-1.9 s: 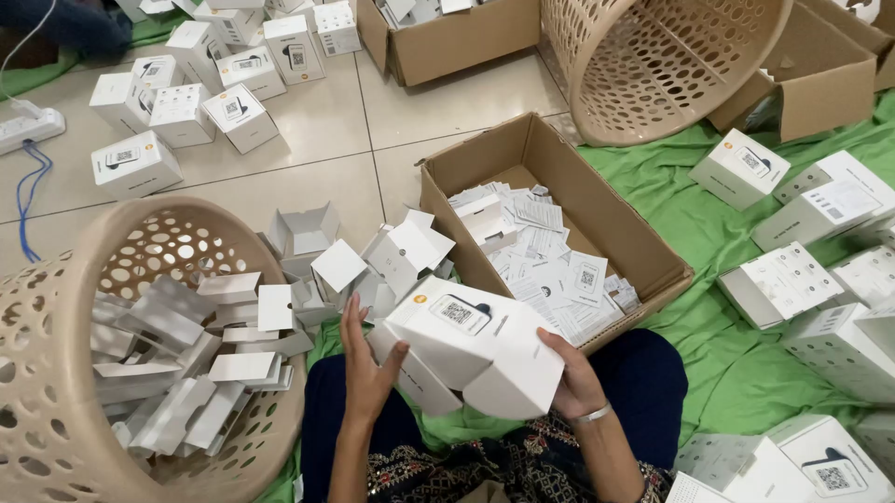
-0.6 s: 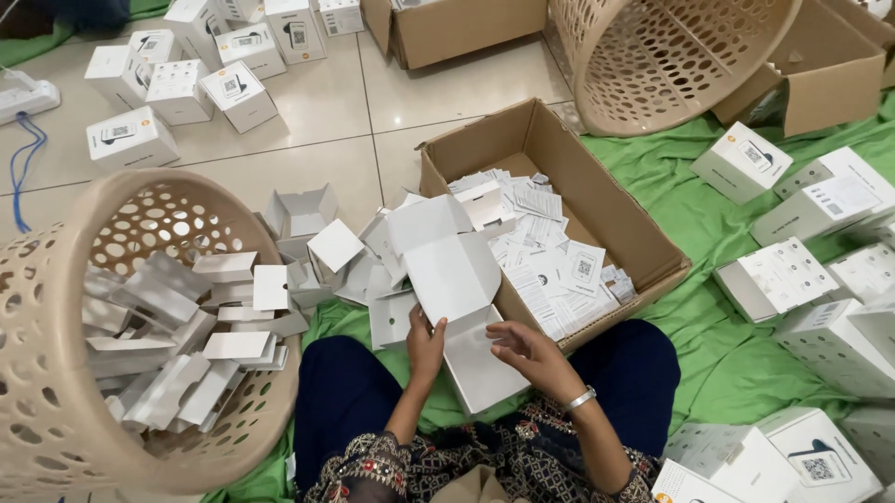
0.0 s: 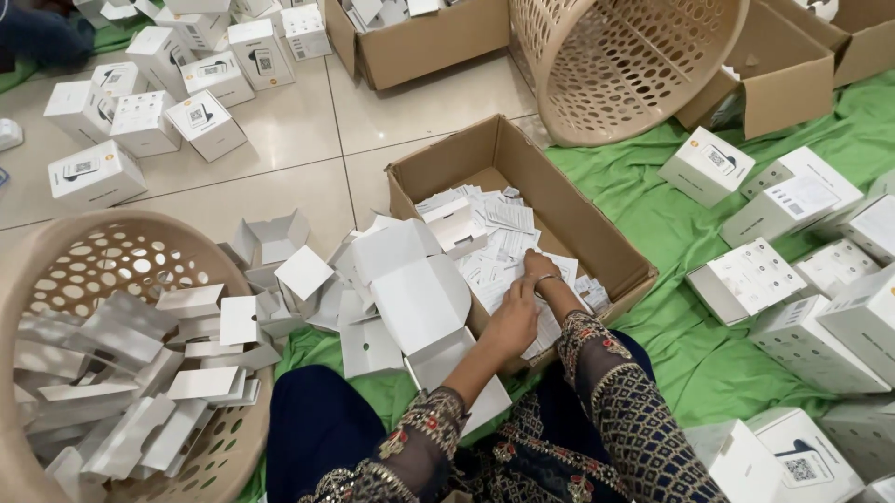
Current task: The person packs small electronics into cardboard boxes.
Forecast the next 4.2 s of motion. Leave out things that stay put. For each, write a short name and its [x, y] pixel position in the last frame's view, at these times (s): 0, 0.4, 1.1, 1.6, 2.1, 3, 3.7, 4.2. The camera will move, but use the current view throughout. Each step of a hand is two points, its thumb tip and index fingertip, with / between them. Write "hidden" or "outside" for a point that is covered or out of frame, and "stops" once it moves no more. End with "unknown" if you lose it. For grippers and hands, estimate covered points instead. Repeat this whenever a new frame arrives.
bunch of white paper leaflets: hidden [514, 294] [521, 275] [525, 261] [532, 261] [555, 250] [519, 283] [522, 287]
left hand: [537, 310]/[529, 274] [504, 293]/[480, 277] [494, 279]/[480, 277] [502, 281]/[502, 281] [509, 289]/[503, 282] [543, 312]/[533, 311] [511, 290]/[502, 286] [511, 287]/[512, 297]
right hand: [520, 280]/[531, 262] [522, 307]/[525, 269] [533, 277]/[534, 275] [547, 260]/[539, 263] [564, 254]/[561, 253] [565, 258]/[574, 250] [521, 254]/[521, 248] [508, 247]/[512, 242]

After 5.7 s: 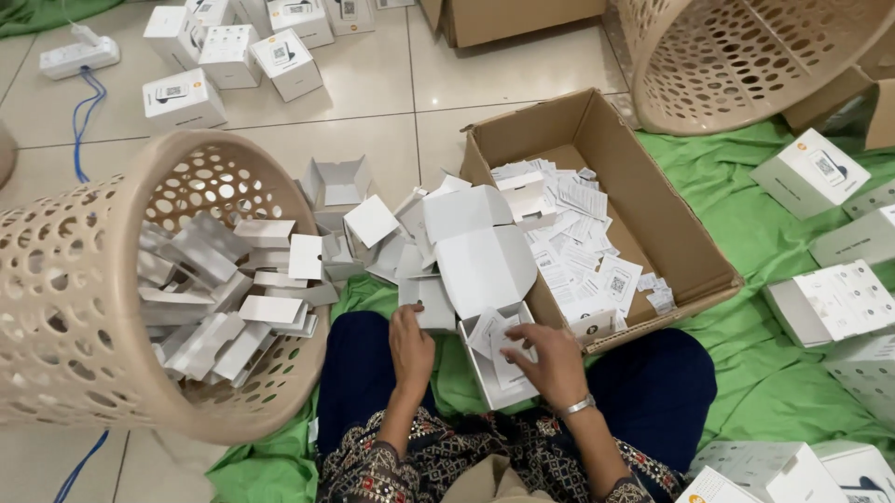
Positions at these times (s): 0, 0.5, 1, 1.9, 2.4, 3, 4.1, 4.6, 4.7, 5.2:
white product box with hinged lid: [487, 300] [460, 282] [439, 273] [425, 269] stops
bunch of white paper leaflets: [501, 341] [460, 317] [460, 317] [449, 314] [450, 325] [451, 341] hidden hidden hidden hidden
folded white cardboard insert: hidden hidden hidden [358, 286] [453, 318] [395, 297] [445, 309] stops
left hand: [418, 330]/[417, 309] [381, 303]/[382, 304] [314, 303]/[301, 272] [331, 305]/[310, 286] [433, 322]/[426, 306] [364, 312]/[348, 295] [422, 313]/[413, 296] [422, 311]/[419, 296] [418, 313]/[419, 298] [424, 298]/[415, 292]
right hand: [504, 348]/[511, 332] [430, 363]/[429, 318] [418, 349]/[429, 333] [431, 336]/[434, 330] [462, 349]/[476, 300] [438, 297]/[425, 263] [461, 334]/[483, 290] [457, 338]/[448, 324] [456, 335]/[451, 325] [454, 347]/[456, 310]

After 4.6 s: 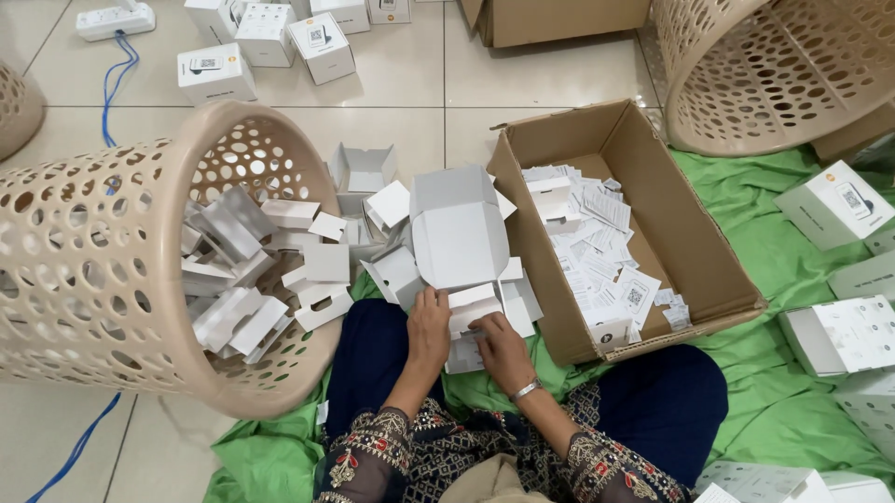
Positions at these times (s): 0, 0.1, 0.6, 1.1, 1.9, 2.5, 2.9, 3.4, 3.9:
white cardboard cover with hole: [396, 274] [396, 274] [396, 274] [362, 257] [495, 322] [489, 330] [479, 325] [475, 318] [476, 311]
left hand: [446, 310]/[445, 295] [442, 312]/[444, 296] [449, 298]/[441, 290] [363, 275]/[351, 267] [442, 326]/[451, 328] [429, 317]/[421, 300] [446, 297]/[446, 292] [452, 292]/[455, 286] [443, 298]/[447, 290]
right hand: [480, 342]/[472, 327] [479, 338]/[475, 328] [471, 350]/[477, 313] [472, 342]/[470, 314] [545, 297]/[527, 278] [524, 310]/[509, 297] [509, 295]/[491, 290] [499, 304]/[496, 291] [491, 332]/[495, 283]

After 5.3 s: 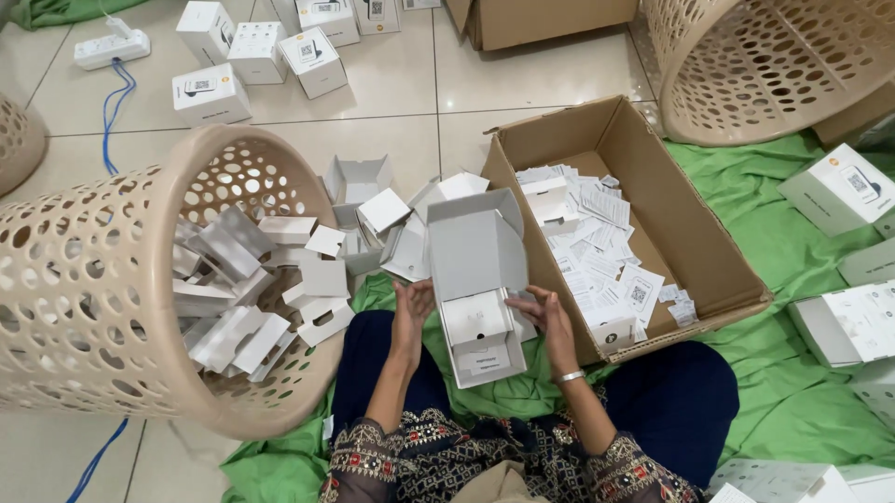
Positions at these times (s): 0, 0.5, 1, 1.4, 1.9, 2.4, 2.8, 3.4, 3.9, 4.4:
white product box with hinged lid: [477, 293] [478, 332] [478, 334] [479, 334] [477, 328] [472, 332] [481, 350] [483, 347] [482, 321] [478, 311]
left hand: [395, 284]/[433, 283] [412, 293]/[442, 282] [428, 299]/[449, 286] [429, 302]/[444, 287] [422, 284]/[439, 279] [419, 285]/[437, 281] [452, 323]/[429, 300] [451, 333]/[439, 325] [430, 326]/[444, 312] [435, 320]/[441, 303]
right hand: [556, 291]/[530, 284] [545, 303]/[517, 314] [541, 308]/[516, 319] [536, 309]/[514, 321] [536, 297]/[513, 307] [527, 297]/[511, 311] [531, 297]/[512, 307] [516, 338]/[510, 341] [546, 324]/[524, 316] [526, 322]/[520, 304]

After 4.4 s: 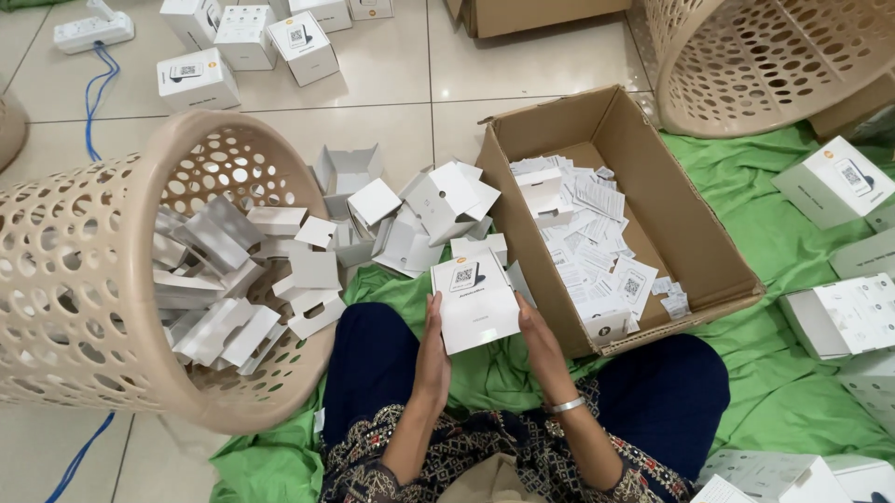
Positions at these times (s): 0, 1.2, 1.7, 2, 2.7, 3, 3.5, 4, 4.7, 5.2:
white product box with hinged lid: [477, 302] [472, 313] [465, 312] [419, 261] outside outside stops
white cardboard cover with hole: [450, 200] [450, 200] [450, 200] [450, 200] [450, 200] [462, 236] [460, 220] [482, 240] stops
left hand: [432, 310]/[437, 293] [474, 348]/[432, 293] [457, 371]/[466, 343] [459, 343]/[412, 298] [449, 286]/[415, 253] [445, 289]/[413, 256] [441, 288]/[424, 259] [645, 320]/[651, 287] [742, 367]/[746, 341] [732, 359]/[734, 333]
right hand: [524, 312]/[517, 293] [511, 316]/[523, 292] [526, 309]/[514, 309] [474, 237]/[471, 245] [331, 69]/[357, 72] [423, 213]/[446, 203] [445, 273]/[446, 242] [683, 256]/[676, 261] [767, 264]/[782, 263] [784, 316]/[784, 302]

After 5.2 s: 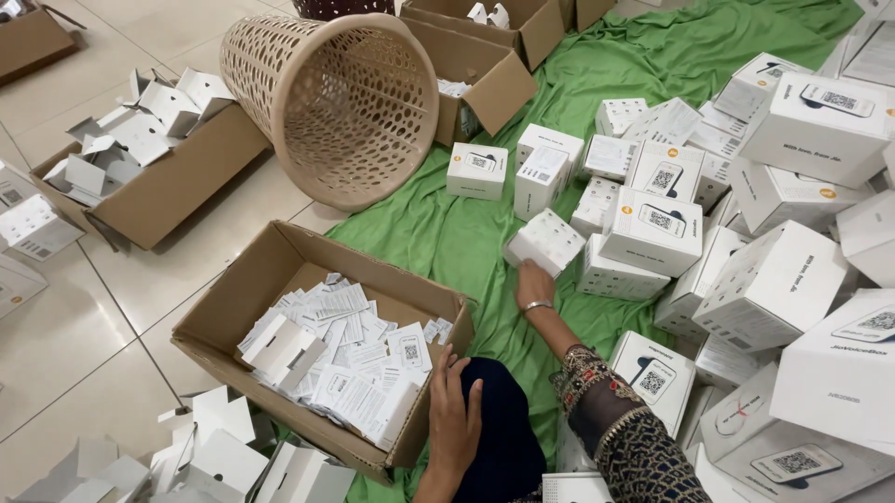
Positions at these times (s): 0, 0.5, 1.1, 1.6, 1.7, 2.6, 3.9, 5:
white product box with hinged lid: [544, 245] [302, 263] outside [297, 477] [302, 467] [247, 467] stops
bunch of white paper leaflets: hidden hidden hidden hidden hidden [347, 366] [346, 342] [354, 330]
left hand: [475, 381]/[465, 359] [373, 376]/[274, 366] outside [287, 500]/[312, 489] [284, 495]/[307, 485] [331, 392]/[315, 373] [330, 350]/[350, 339] [364, 355]/[355, 339]
right hand: [525, 281]/[519, 272] [378, 302]/[363, 262] outside/[248, 496] outside outside [366, 332]/[361, 322] [365, 351]/[355, 352] [376, 312]/[370, 295]

